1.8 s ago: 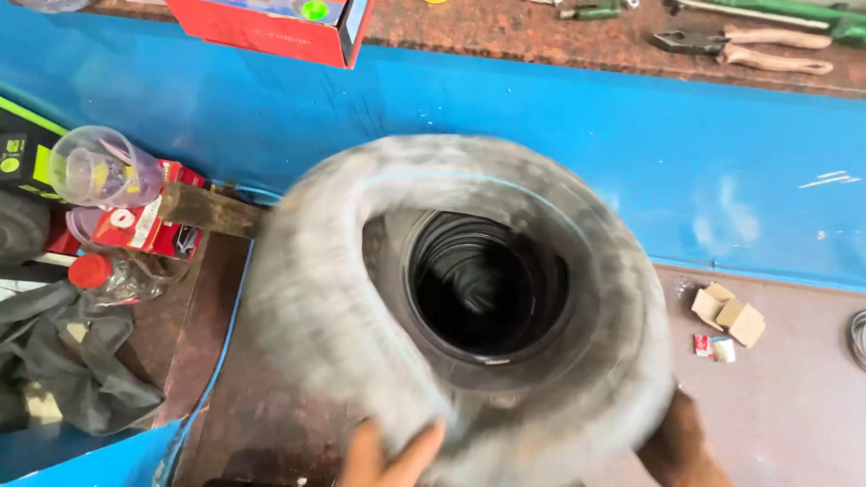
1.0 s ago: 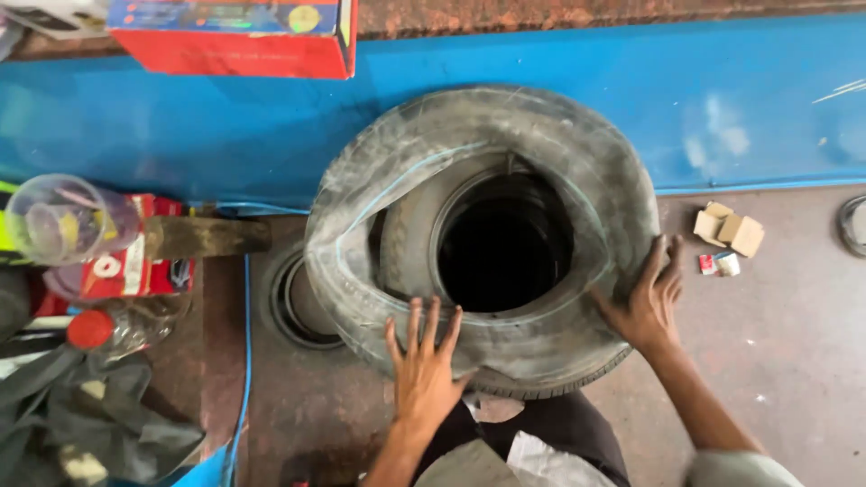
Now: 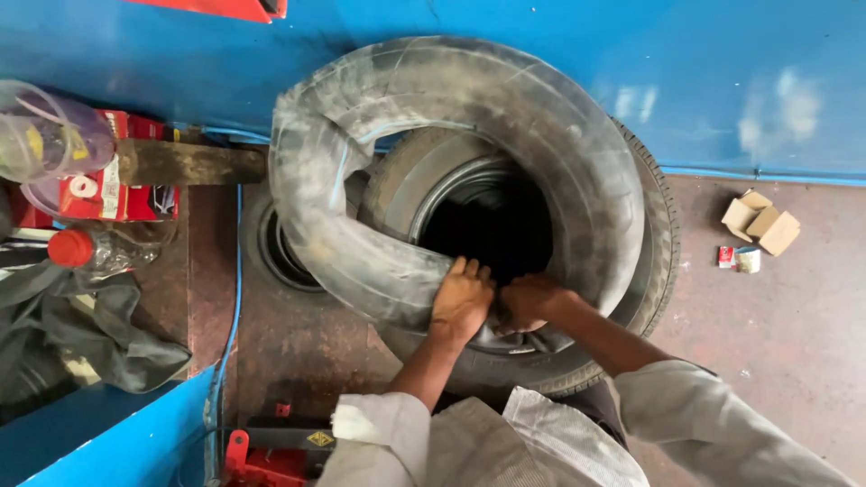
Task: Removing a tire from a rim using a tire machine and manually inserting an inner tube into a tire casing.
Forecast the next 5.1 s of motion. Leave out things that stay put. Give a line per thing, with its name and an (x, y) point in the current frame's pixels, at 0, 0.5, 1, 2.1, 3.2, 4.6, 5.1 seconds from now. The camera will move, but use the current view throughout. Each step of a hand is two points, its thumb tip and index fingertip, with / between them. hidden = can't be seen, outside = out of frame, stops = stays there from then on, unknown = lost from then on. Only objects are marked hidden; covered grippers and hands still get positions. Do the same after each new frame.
grey rubber inner tube: (456, 189) (453, 180) (478, 168) (466, 202) (538, 198) (551, 225) (547, 240)
dusty black car tire: (517, 243) (517, 243) (517, 243) (517, 243) (517, 243) (517, 243) (545, 256)
left hand: (487, 289)/(485, 286) (440, 312)/(391, 292) (433, 235)/(415, 224) (479, 276)/(477, 269) (551, 405)/(548, 357) (476, 237)/(458, 205) (473, 364)/(451, 320)
right hand: (500, 336)/(512, 315) (509, 309)/(508, 302) (519, 321)/(519, 313) (526, 364)/(522, 299) (460, 278)/(483, 254) (479, 259)/(493, 234) (501, 333)/(524, 265)

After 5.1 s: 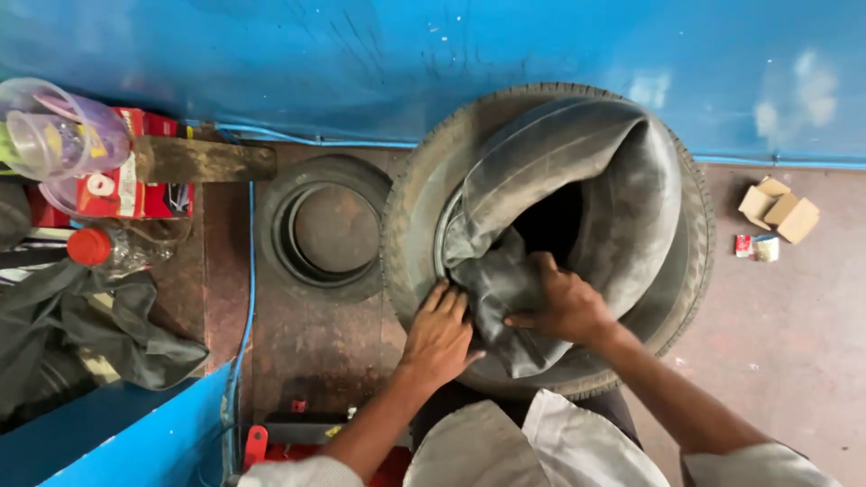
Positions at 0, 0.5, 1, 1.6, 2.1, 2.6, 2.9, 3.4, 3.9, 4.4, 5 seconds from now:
grey rubber inner tube: (562, 230) (564, 211) (538, 211) (552, 200) (552, 216) (510, 223) (506, 212) (564, 192) (535, 237) (508, 268) (514, 244)
dusty black car tire: (548, 243) (567, 236) (548, 242) (571, 219) (575, 222) (566, 234) (564, 228) (709, 170) (620, 200) (542, 221) (579, 151)
left hand: (483, 352)/(463, 308) (506, 343)/(469, 315) (479, 333)/(465, 328) (491, 350)/(475, 338) (487, 358)/(480, 349) (475, 365)/(467, 356) (471, 356)/(465, 338) (553, 162)/(537, 112) (522, 198)/(528, 174) (534, 216)/(539, 190) (551, 229)/(557, 186)
right hand: (510, 323)/(538, 255) (514, 262)/(513, 249) (483, 302)/(501, 260) (473, 317)/(475, 285) (481, 349)/(471, 341) (436, 348)/(428, 341) (609, 286)/(590, 271) (573, 189)/(632, 113) (555, 230)/(561, 209) (524, 270)/(524, 250) (543, 241)/(548, 207)

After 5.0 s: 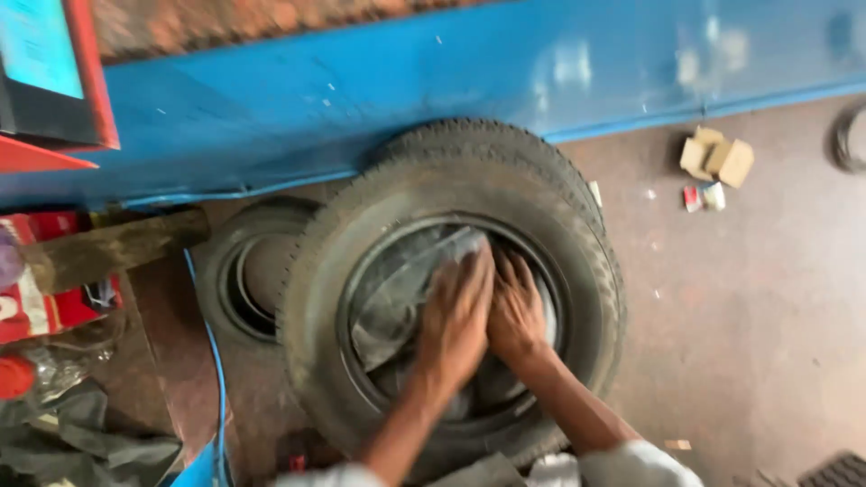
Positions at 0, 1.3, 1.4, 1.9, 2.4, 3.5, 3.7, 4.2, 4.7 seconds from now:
grey rubber inner tube: (451, 318) (434, 294) (425, 317) (427, 291) (424, 310) (472, 346) (459, 336) (455, 323) (451, 327)
dusty black car tire: (449, 318) (435, 287) (428, 306) (431, 276) (433, 295) (472, 342) (460, 328) (457, 319) (454, 322)
left hand: (483, 300)/(479, 259) (522, 275)/(544, 277) (529, 270)/(552, 273) (508, 301)/(494, 318) (543, 336)/(558, 352) (454, 251)/(424, 233) (464, 273)/(418, 235) (427, 246)/(408, 255) (430, 258)/(404, 235)
right hand: (481, 303)/(481, 266) (572, 212)/(596, 208) (567, 218)/(593, 211) (573, 211)/(595, 210) (576, 211)/(595, 210) (496, 258)/(502, 238) (501, 260)/(506, 244) (471, 299)/(501, 271) (480, 297)/(514, 268)

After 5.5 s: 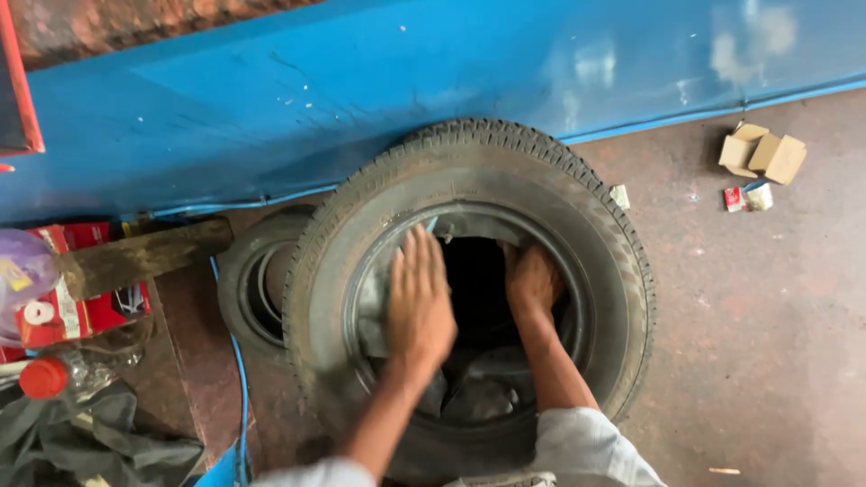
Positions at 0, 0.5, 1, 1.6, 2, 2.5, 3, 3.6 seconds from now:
grey rubber inner tube: (464, 317) (440, 292) (445, 291) (438, 296) (438, 283) (398, 282) (384, 259) (627, 290)
dusty black car tire: (467, 308) (442, 284) (451, 285) (458, 288) (439, 283) (405, 282) (390, 260) (625, 329)
left hand: (452, 285)/(434, 247) (493, 339)/(465, 333) (517, 356)/(536, 352) (249, 314)/(305, 308) (238, 301)/(296, 309) (210, 305)/(276, 301) (221, 322)/(274, 314) (368, 295)/(404, 291)
right hand: (503, 246)/(529, 238) (611, 274)/(643, 242) (619, 272)/(630, 249) (377, 344)/(399, 301) (358, 349)/(371, 331) (377, 377)/(420, 387) (386, 393)/(417, 361) (646, 422)/(655, 420)

